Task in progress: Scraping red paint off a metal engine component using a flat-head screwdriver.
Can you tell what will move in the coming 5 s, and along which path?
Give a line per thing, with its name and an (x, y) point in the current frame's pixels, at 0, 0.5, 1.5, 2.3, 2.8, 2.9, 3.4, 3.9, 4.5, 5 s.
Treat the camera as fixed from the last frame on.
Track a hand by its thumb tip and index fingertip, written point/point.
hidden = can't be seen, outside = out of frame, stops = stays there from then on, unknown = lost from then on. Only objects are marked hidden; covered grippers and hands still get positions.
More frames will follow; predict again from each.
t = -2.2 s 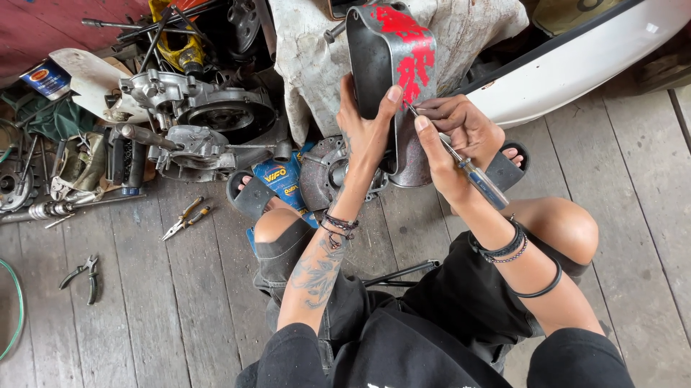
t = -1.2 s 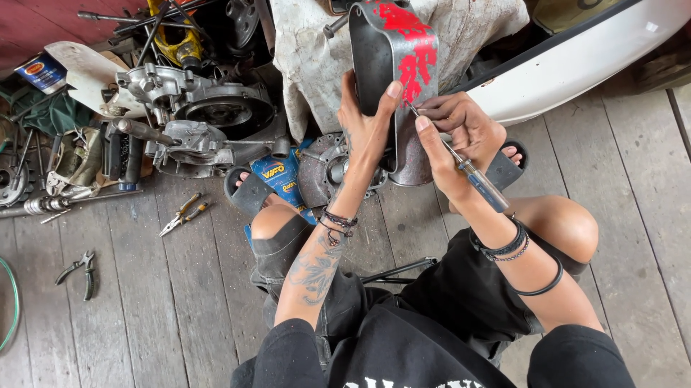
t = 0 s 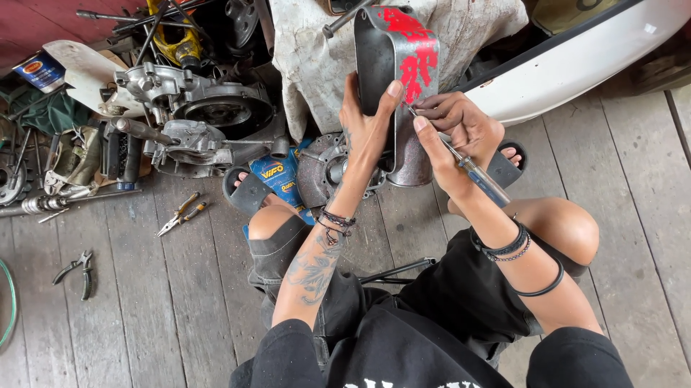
metal engine cover with chipped red paint: (398, 86) (403, 85) (392, 78) (383, 69) (374, 64) (373, 64) (372, 69) stops
left hand: (395, 84)/(376, 75) (400, 87)/(379, 75) (390, 84)/(366, 76) (395, 89)/(359, 66) (396, 106)/(351, 49) (396, 110)/(352, 52) (396, 105)/(349, 54) (397, 103)/(353, 54) stops

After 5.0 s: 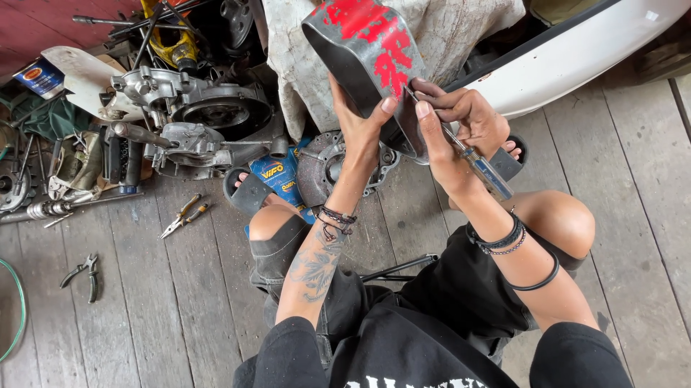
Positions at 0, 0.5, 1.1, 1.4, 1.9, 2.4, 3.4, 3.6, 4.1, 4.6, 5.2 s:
flat-head screwdriver with clear blue handle: (465, 151) (464, 143) (462, 142) (464, 144) (470, 138) (464, 145) (465, 148) (458, 157) (458, 162) (515, 189) (477, 188)
left hand: (393, 99)/(347, 54) (399, 98)/(352, 56) (400, 101)/(354, 58) (402, 100)/(356, 59) (403, 101)/(357, 56) (398, 99)/(352, 55) (392, 102)/(348, 55) (389, 97)/(352, 58) (388, 102)/(349, 55) (371, 135)/(346, 54) (370, 124)/(349, 56)
right hand: (423, 102)/(442, 129) (428, 95)/(447, 125) (427, 94)/(445, 124) (427, 93)/(444, 125) (431, 92)/(454, 130) (427, 96)/(446, 126) (421, 104)/(436, 128) (413, 112)/(434, 140) (416, 114)/(434, 140) (475, 154)/(499, 167) (437, 149)/(455, 161)

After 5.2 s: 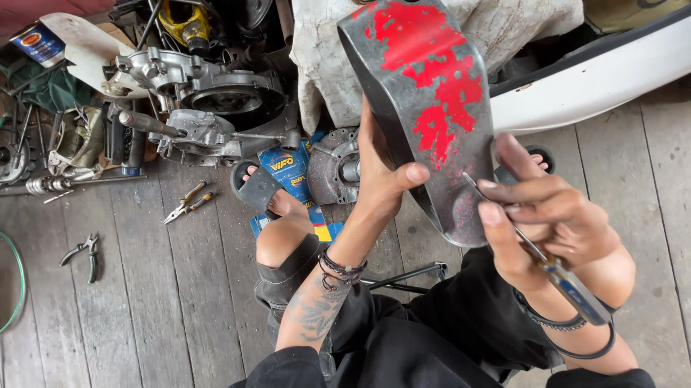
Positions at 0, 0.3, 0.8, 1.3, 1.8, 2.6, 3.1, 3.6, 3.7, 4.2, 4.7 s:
flat-head screwdriver with clear blue handle: (540, 257) (543, 243) (553, 268) (539, 252) (530, 256) (536, 234) (524, 225) (515, 225) (521, 222) (526, 210) (507, 214)
left hand: (424, 173)/(397, 78) (430, 178)/(400, 81) (424, 192)/(406, 85) (432, 181)/(406, 86) (433, 176)/(400, 82) (444, 159)/(402, 83) (436, 142)/(401, 84) (430, 142)/(393, 85) (433, 144)/(391, 88) (437, 147)/(382, 93) (438, 144)/(384, 98)
right hand: (493, 200)/(515, 220) (493, 187)/(517, 208) (505, 218)/(533, 237) (490, 191)/(518, 227) (476, 195)/(511, 236) (480, 173)/(500, 205) (472, 166)/(496, 199) (466, 172)/(484, 198) (467, 168)/(486, 195) (470, 156)/(488, 180) (464, 153)/(477, 179)

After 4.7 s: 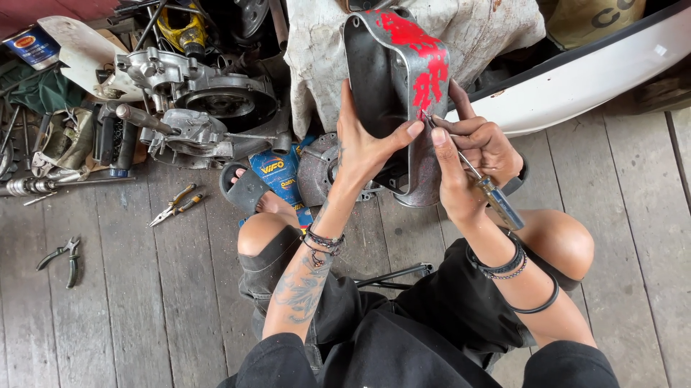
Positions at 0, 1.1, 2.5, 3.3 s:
metal engine cover with chipped red paint: (398, 99) (391, 92) (386, 89) (382, 94)
flat-head screwdriver with clear blue handle: (480, 180) (473, 162) (475, 160) (457, 166)
left hand: (420, 123)/(372, 86) (414, 109)/(361, 77) (413, 115)/(340, 75) (400, 109)/(352, 79)
right hand: (442, 126)/(454, 151) (435, 112)/(447, 137) (434, 110)/(447, 134) (419, 117)/(431, 137)

